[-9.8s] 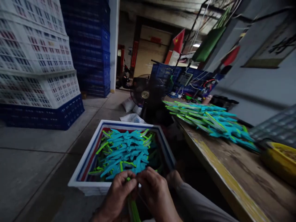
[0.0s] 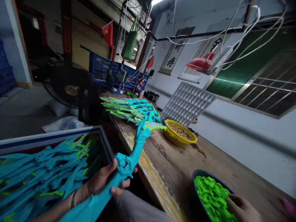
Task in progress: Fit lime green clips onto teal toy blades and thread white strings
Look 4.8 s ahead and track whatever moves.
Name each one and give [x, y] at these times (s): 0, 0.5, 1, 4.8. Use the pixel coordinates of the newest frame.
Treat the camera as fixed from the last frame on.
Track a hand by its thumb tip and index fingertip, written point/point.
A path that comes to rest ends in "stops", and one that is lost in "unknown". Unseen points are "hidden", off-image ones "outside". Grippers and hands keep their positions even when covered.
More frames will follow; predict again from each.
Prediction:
teal toy blade with lime green tips: [123, 168] [133, 178] [134, 184] hidden
lime green clip: hidden [138, 184] [139, 191] hidden
left hand: [120, 154]/[131, 175] [136, 176]/[144, 180] [133, 190]/[143, 189] unknown
right hand: [225, 194]/[225, 196] [142, 189]/[139, 186] [145, 193]/[144, 199] unknown

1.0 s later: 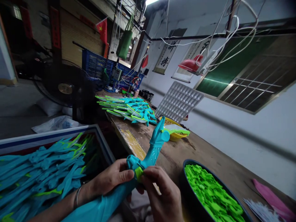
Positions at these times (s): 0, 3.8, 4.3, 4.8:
teal toy blade with lime green tips: [134, 168] hidden outside outside
right hand: [144, 175]/[143, 179] outside unknown

